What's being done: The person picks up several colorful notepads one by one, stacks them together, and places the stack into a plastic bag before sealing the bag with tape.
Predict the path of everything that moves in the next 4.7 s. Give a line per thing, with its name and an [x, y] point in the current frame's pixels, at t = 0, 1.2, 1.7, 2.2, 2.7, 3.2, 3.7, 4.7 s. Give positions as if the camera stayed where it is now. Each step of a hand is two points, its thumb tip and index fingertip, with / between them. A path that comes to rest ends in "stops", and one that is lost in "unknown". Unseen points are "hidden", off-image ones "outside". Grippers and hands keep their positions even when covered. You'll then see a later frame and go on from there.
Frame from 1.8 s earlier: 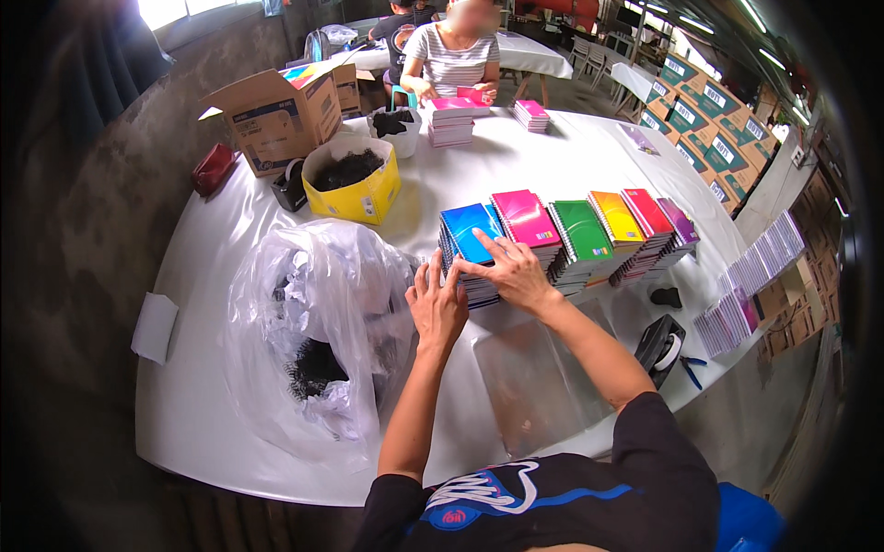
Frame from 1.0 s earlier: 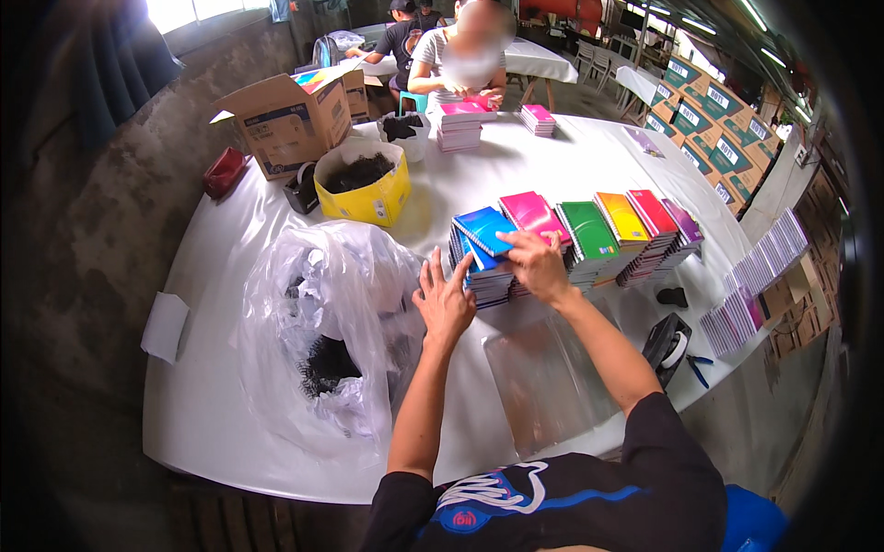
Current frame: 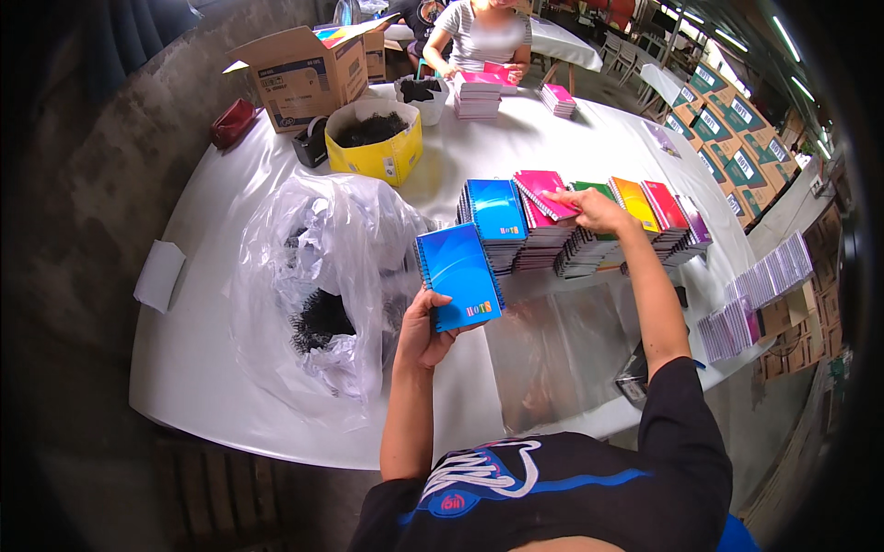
blue spiral notepads: [459, 276] [483, 273] [520, 265] [527, 265] [533, 259] [528, 262] [552, 269] [563, 277]
pink spiral notepads: [547, 195] [537, 306] [538, 275] [547, 274] [549, 268] [547, 271] [574, 275] [589, 286]
green spiral notepads: [591, 190] [603, 206] [599, 301] [603, 304] [597, 302] [600, 241] [628, 251] [641, 262]
yellow spiral notepads: [637, 203] [637, 203] [637, 203] [629, 205] [652, 193] [590, 307] [597, 316] [614, 323]
left hand: [447, 299]/[453, 271] [510, 327]/[521, 299] [541, 312]/[549, 288] [549, 321]/[562, 296] [559, 316]/[570, 292] [527, 302]/[562, 283] [565, 313]/[580, 293] [586, 326]/[594, 302]
right hand: [577, 215]/[544, 191] [610, 223]/[603, 203] [581, 325]/[569, 298] [636, 246]/[627, 201] [658, 206]/[655, 190] [603, 327]/[593, 313] [667, 244]/[662, 200] [663, 234]/[654, 219]

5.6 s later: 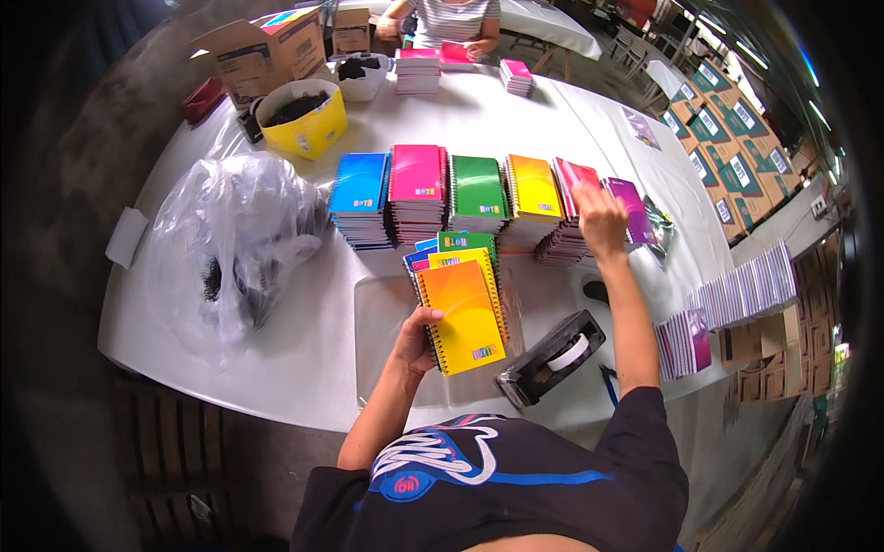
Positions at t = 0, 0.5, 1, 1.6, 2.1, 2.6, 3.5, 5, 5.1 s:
blue spiral notepads: [418, 254] [423, 291] hidden hidden hidden hidden hidden hidden hidden
pink spiral notepads: [420, 265] [437, 302] hidden hidden hidden hidden hidden hidden hidden
green spiral notepads: [466, 241] [460, 305] hidden hidden hidden hidden hidden hidden hidden
yellow spiral notepads: [463, 313] [457, 322] [407, 353] [424, 352] [418, 356] [400, 364] [483, 334] [480, 323] [485, 323]
left hand: [439, 315]/[464, 290] [435, 367]/[433, 308] [423, 364]/[397, 303] [449, 361]/[419, 317] [432, 379]/[397, 348] [420, 375]/[403, 319] [464, 356]/[465, 327] [473, 345]/[452, 314] [476, 346]/[456, 314]
right hand: [583, 203]/[575, 184] [449, 347]/[480, 259] [414, 367]/[434, 308] [429, 358]/[442, 331] [423, 359]/[442, 331] [416, 366]/[431, 333] [477, 343]/[510, 272] [615, 255]/[634, 195] [620, 252]/[636, 195]

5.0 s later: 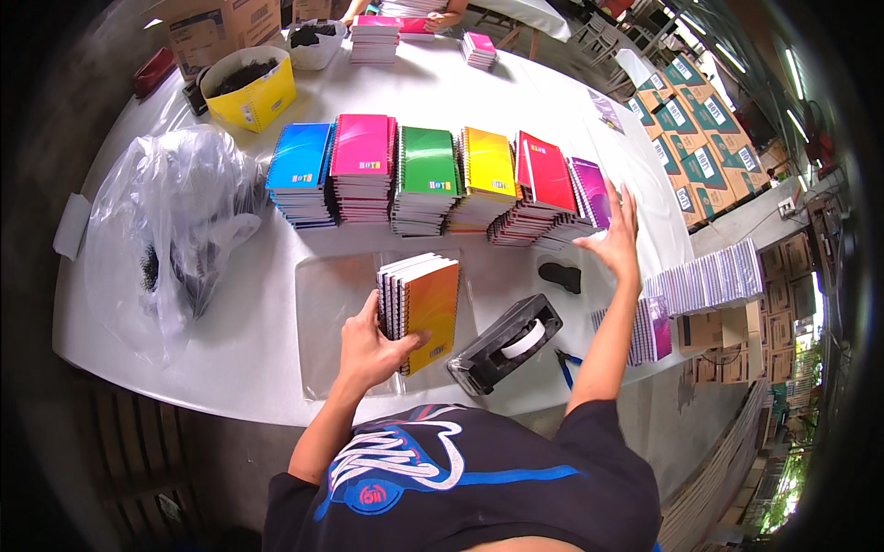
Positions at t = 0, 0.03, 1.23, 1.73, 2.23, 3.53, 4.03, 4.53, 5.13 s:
yellow spiral notepads: [430, 315] [435, 316] [407, 313] [409, 321] [379, 368] [385, 339] [385, 340] hidden hidden
red spiral notepad: [547, 172] [547, 172] [542, 165] [553, 143] [422, 366] [428, 337] [424, 328] hidden hidden
red spiral notepad: hidden hidden hidden [563, 134] [434, 434] [442, 399] [444, 386] [399, 424] hidden
purple spiral notepad: [591, 190] [591, 190] [591, 190] [591, 190] [591, 190] [589, 191] [601, 198] [381, 368] [363, 320]
left hand: [423, 333]/[400, 298] [426, 334]/[405, 299] [405, 327]/[388, 302] [395, 329]/[402, 310] [385, 346]/[427, 339] [399, 342]/[416, 332] [398, 338]/[407, 321] [340, 361]/[374, 352] [354, 391]/[323, 304]
right hand: [577, 239]/[603, 179] [583, 236]/[604, 180] [530, 198]/[528, 171] [592, 161]/[593, 146] [493, 348]/[493, 363] [592, 227]/[591, 189] [608, 225]/[609, 199] [416, 386]/[385, 381] [379, 389]/[397, 302]

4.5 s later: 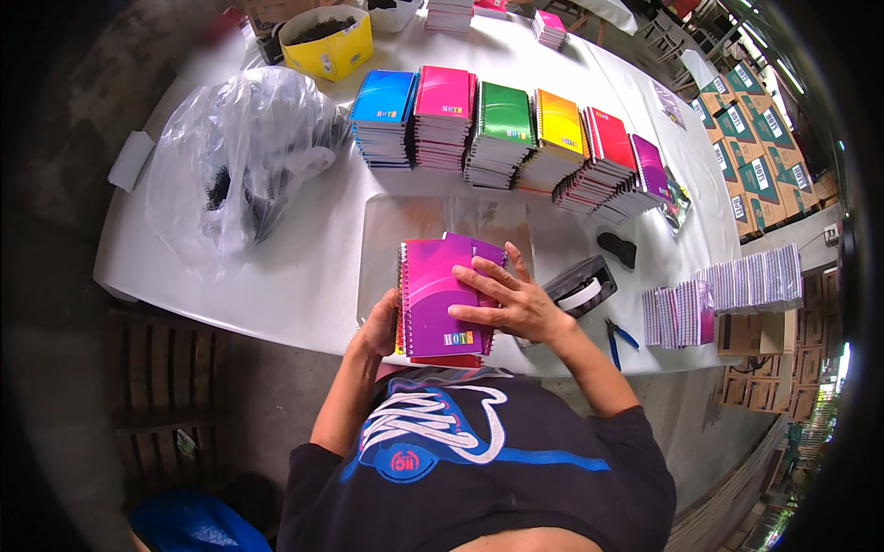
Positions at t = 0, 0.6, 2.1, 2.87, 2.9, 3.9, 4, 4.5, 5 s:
red spiral notepad: hidden hidden hidden [421, 266] [422, 265] [448, 275] [451, 275] [446, 269] [621, 141]
red spiral notepad: [449, 360] hidden hidden hidden hidden hidden hidden hidden [423, 272]
purple spiral notepad: [442, 297] [427, 252] [434, 259] [468, 257] [474, 257] [644, 156] stops
left hand: [401, 288]/[434, 286] [412, 316]/[391, 234] [386, 339]/[376, 226] [430, 260]/[412, 242] [431, 257]/[417, 242] [440, 265]/[415, 241] [441, 264]/[417, 238] [438, 263]/[411, 243] [416, 256]/[404, 245]
right hand: [473, 322]/[447, 305] [433, 328]/[462, 242] [446, 296]/[457, 267] [468, 261]/[476, 240] [476, 258]/[482, 238] [588, 185]/[596, 146] [504, 242]/[510, 198] [459, 251]/[468, 234] [636, 128]/[645, 120]

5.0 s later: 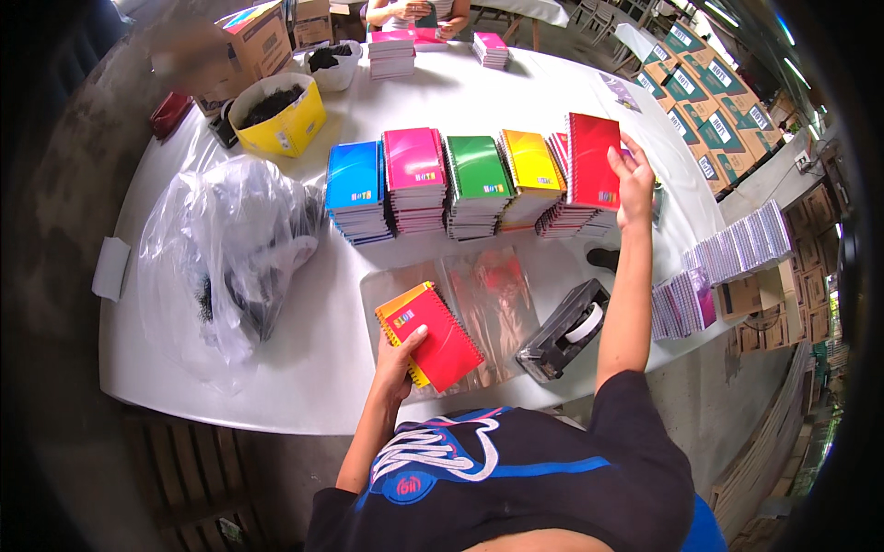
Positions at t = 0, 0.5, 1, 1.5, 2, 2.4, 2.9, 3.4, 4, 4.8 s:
blue spiral notepads: hidden hidden hidden hidden hidden hidden hidden hidden [439, 352] [450, 329]
red spiral notepad: [434, 339] [439, 330] [453, 335] [446, 413] hidden hidden hidden hidden hidden hidden
purple spiral notepad: [622, 179] [622, 178] [650, 173] [433, 366] [443, 318] [442, 311] [438, 305] [441, 302] hidden hidden
left hand: [424, 329]/[408, 316] [423, 318]/[411, 306] [407, 317]/[423, 311] [412, 359]/[432, 351] [452, 358]/[408, 299] [466, 355]/[421, 312] [464, 346]/[421, 317] [464, 342]/[424, 315] [458, 367]/[409, 324] [433, 328]/[413, 287]
right hand: [607, 148]/[613, 134] [627, 218]/[627, 180] [650, 192]/[654, 170] [466, 383]/[435, 377] [449, 361]/[471, 286] [452, 353]/[451, 304] [461, 353]/[480, 299] [462, 346]/[483, 332] [449, 348]/[461, 300] [451, 342]/[457, 302]

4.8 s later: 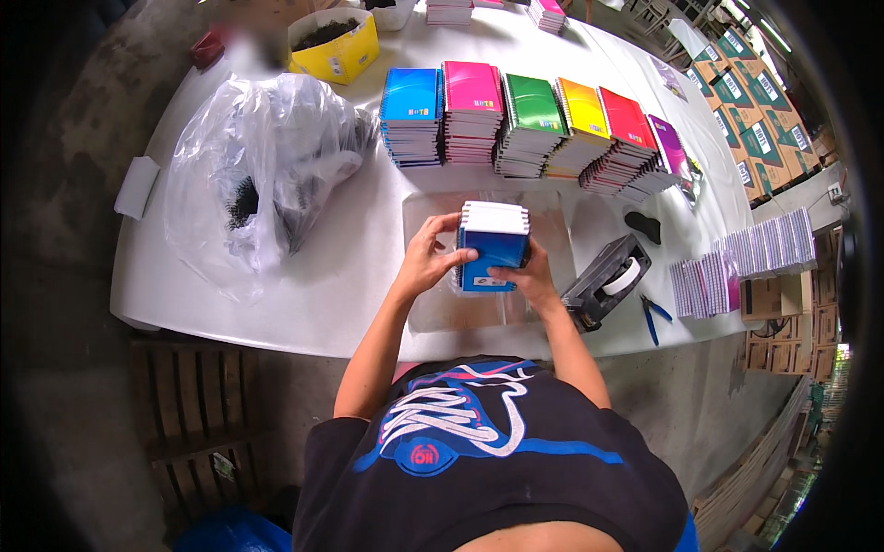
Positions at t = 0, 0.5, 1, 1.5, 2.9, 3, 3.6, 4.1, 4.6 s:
blue spiral notepads: [490, 259] [514, 255] [493, 254] stops
left hand: [475, 254]/[459, 212] [462, 277]/[441, 234] [435, 290]/[433, 225] [481, 295]/[482, 228] [473, 277]/[484, 235] [474, 276]/[484, 234] [474, 274]/[492, 226] [480, 274]/[510, 233] [484, 274]/[507, 244]
right hand: [490, 271]/[500, 234] [518, 260]/[515, 260] [496, 259]/[496, 256] [494, 260]/[496, 256] [528, 280]/[552, 261] [528, 280]/[547, 262] [536, 251]/[540, 251] [515, 265]/[521, 239] [532, 213]/[525, 203]

